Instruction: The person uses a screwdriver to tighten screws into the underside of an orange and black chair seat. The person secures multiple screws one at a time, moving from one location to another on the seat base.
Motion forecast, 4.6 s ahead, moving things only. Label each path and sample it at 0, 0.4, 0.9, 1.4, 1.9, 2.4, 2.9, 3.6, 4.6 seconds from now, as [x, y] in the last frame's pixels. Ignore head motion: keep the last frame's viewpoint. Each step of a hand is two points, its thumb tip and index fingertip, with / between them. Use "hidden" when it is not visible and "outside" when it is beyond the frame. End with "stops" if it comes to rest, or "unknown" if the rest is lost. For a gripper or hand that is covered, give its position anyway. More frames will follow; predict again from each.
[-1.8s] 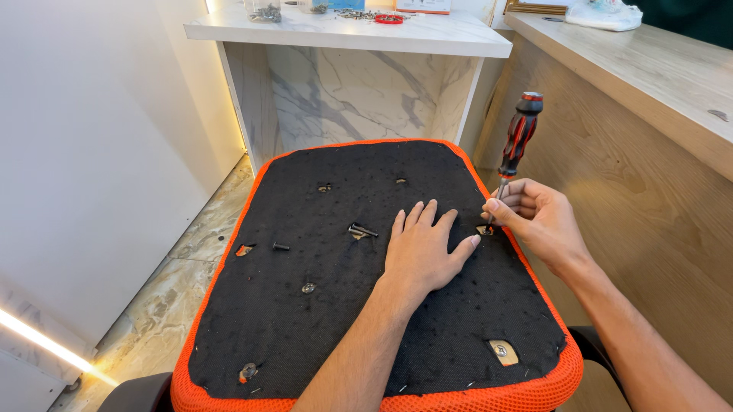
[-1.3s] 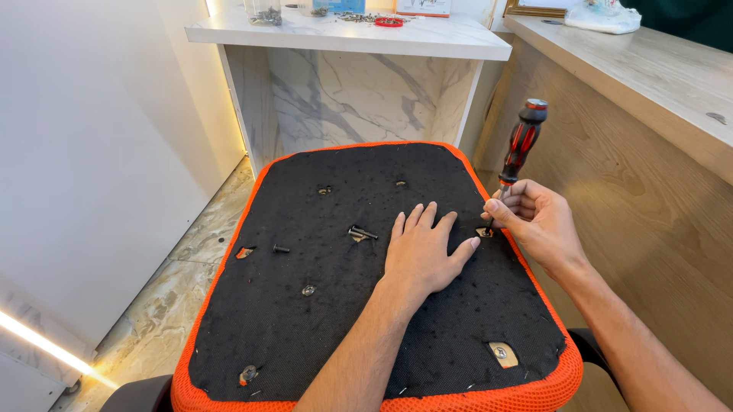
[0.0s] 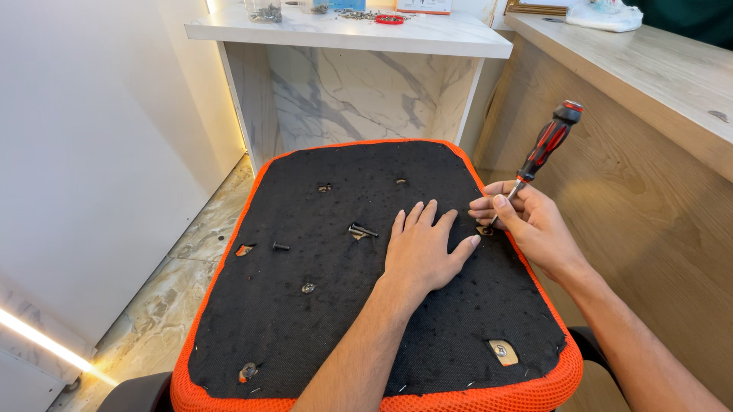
red and black screwdriver: [531, 165] [514, 162] [527, 163] [522, 162] [516, 161] [525, 164] [501, 158] [484, 232] [465, 180]
left hand: [475, 243]/[450, 213] [475, 241]/[450, 212] [474, 242]/[450, 213] [474, 242]/[450, 212] [475, 242]/[450, 212] [475, 242]/[450, 213] [474, 241]/[450, 212] [472, 252]/[469, 228] [415, 228]/[391, 193]
right hand: [498, 197]/[487, 191] [492, 205]/[488, 200] [498, 200]/[500, 198] [497, 201]/[496, 196] [502, 200]/[486, 194] [504, 196]/[482, 193] [497, 197]/[482, 197] [500, 187]/[482, 209] [482, 198]/[462, 211]

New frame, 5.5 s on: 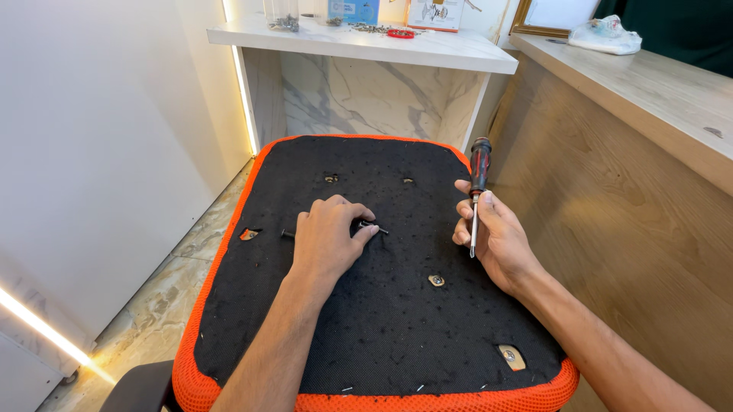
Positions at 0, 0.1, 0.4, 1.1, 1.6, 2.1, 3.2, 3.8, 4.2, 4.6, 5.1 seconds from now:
red and black screwdriver: [478, 190] [468, 188] [419, 175] [404, 160] [402, 160] [366, 153] [295, 160] [255, 171] [254, 171] [252, 176] [244, 173]
short black screw: [289, 233] [289, 233] [289, 233] hidden hidden [254, 241] [234, 257] [230, 253] stops
left hand: [375, 232]/[371, 219] [378, 230]/[370, 222] [377, 232]/[367, 213] [336, 237]/[321, 208] [300, 242]/[294, 237] [274, 236]/[274, 227] [238, 255]/[235, 239] [232, 255]/[232, 244] [238, 252]/[228, 245] [239, 250]/[224, 240] [247, 251]/[227, 240]
right hand: [486, 190]/[457, 184] [475, 188]/[451, 187] [415, 174]/[407, 181] [401, 158]/[391, 163] [399, 159]/[388, 163] [363, 153]/[352, 156] [284, 172]/[285, 165] [243, 188]/[246, 174] [239, 193]/[245, 173] [234, 197]/[244, 175] [227, 204]/[229, 179]

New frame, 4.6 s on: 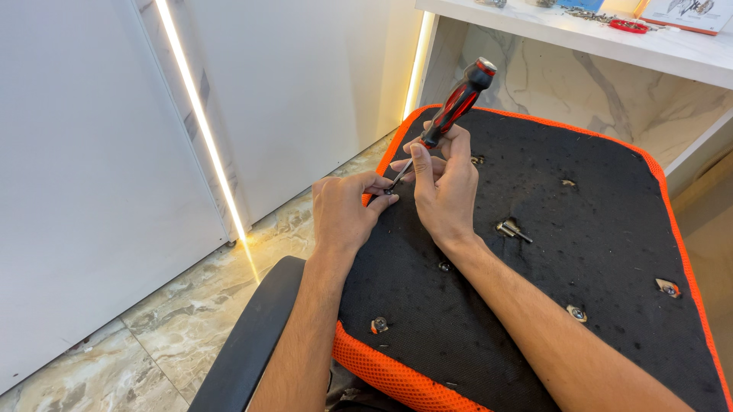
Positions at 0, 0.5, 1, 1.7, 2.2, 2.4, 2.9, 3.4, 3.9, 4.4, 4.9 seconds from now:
red and black screwdriver: [438, 129] [430, 125] [424, 124] [411, 120] [422, 127] [419, 123] [407, 121] [404, 119] [410, 126] stops
right hand: [416, 145]/[428, 127] [406, 150]/[413, 128] [403, 157]/[399, 157] [392, 161]/[387, 160] [395, 163]/[395, 163] [400, 159]/[388, 157] [399, 151]/[407, 126] [395, 124]/[419, 43] [404, 112]/[429, 52] [404, 115]/[427, 58] [397, 108]/[415, 38]

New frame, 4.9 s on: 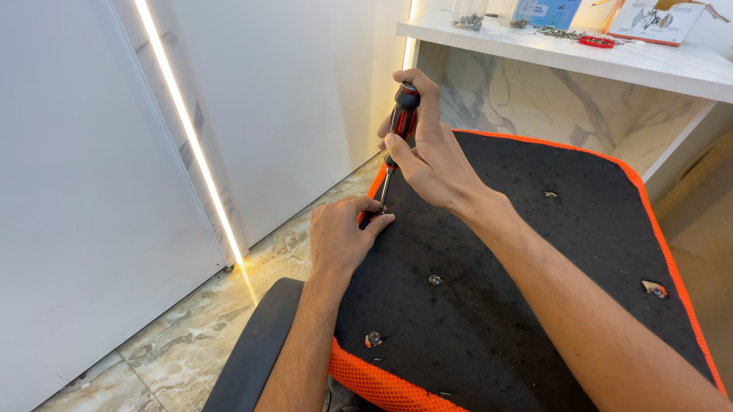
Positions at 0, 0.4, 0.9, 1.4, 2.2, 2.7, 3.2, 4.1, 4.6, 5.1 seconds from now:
left hand: [392, 217]/[377, 207] [390, 217]/[376, 208] [391, 216]/[376, 207] [390, 219]/[375, 209] [410, 227]/[369, 190] [406, 226]/[369, 191] [406, 224]/[368, 190] [390, 214]/[377, 190] stops
right hand: [383, 131]/[396, 69] [387, 143]/[391, 78] [395, 136]/[412, 74] [387, 133]/[403, 71] [388, 137]/[403, 71] [387, 139]/[401, 70] [382, 145]/[407, 75] [387, 138]/[395, 70] [390, 145]/[417, 78] [393, 137]/[406, 67]

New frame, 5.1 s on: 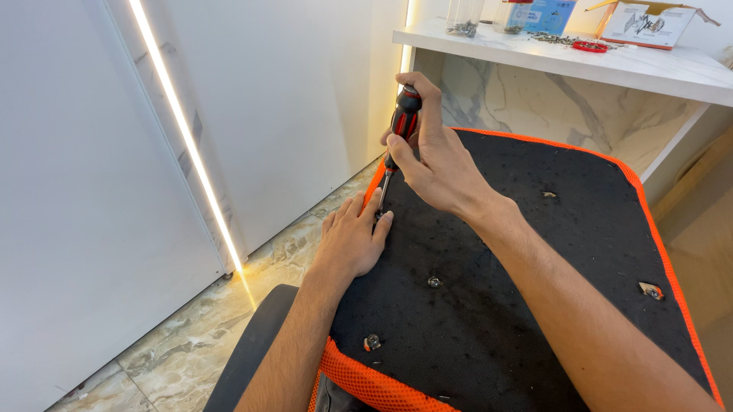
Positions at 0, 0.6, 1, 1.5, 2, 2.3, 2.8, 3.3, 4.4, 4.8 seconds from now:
red and black screwdriver: [395, 147] [397, 153] [391, 152] [406, 152] [411, 156] [406, 154] [394, 152] [394, 153] [403, 157] [405, 155]
left hand: [388, 215]/[374, 190] [389, 217]/[380, 200] [387, 217]/[381, 198] [387, 219]/[380, 199] [386, 219]/[379, 202] [387, 218]/[379, 202] [392, 221]/[375, 200] [412, 244]/[363, 204] stops
right hand: [390, 138]/[402, 69] [381, 149]/[404, 86] [379, 147]/[396, 86] [401, 139]/[421, 81] [407, 143]/[436, 91] [398, 146]/[425, 93] [388, 125]/[405, 82] [389, 146]/[401, 84] [395, 148]/[418, 91] [395, 143]/[423, 87]

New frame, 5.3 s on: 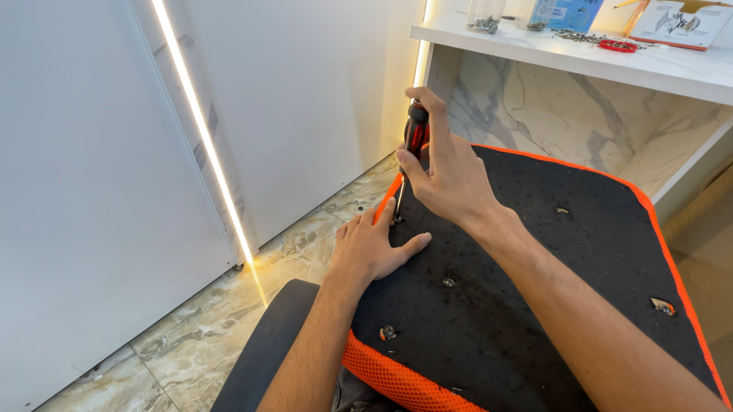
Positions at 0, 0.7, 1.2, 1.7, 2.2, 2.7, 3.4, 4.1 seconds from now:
red and black screwdriver: [409, 159] [421, 153] [414, 155] [420, 154] [422, 154] stops
right hand: [402, 155]/[418, 95] [424, 146]/[437, 83] [405, 152]/[428, 90] [422, 147]/[433, 90] [411, 145]/[439, 87] [418, 149]/[434, 87] [447, 160]/[450, 87] [441, 126]/[445, 83]

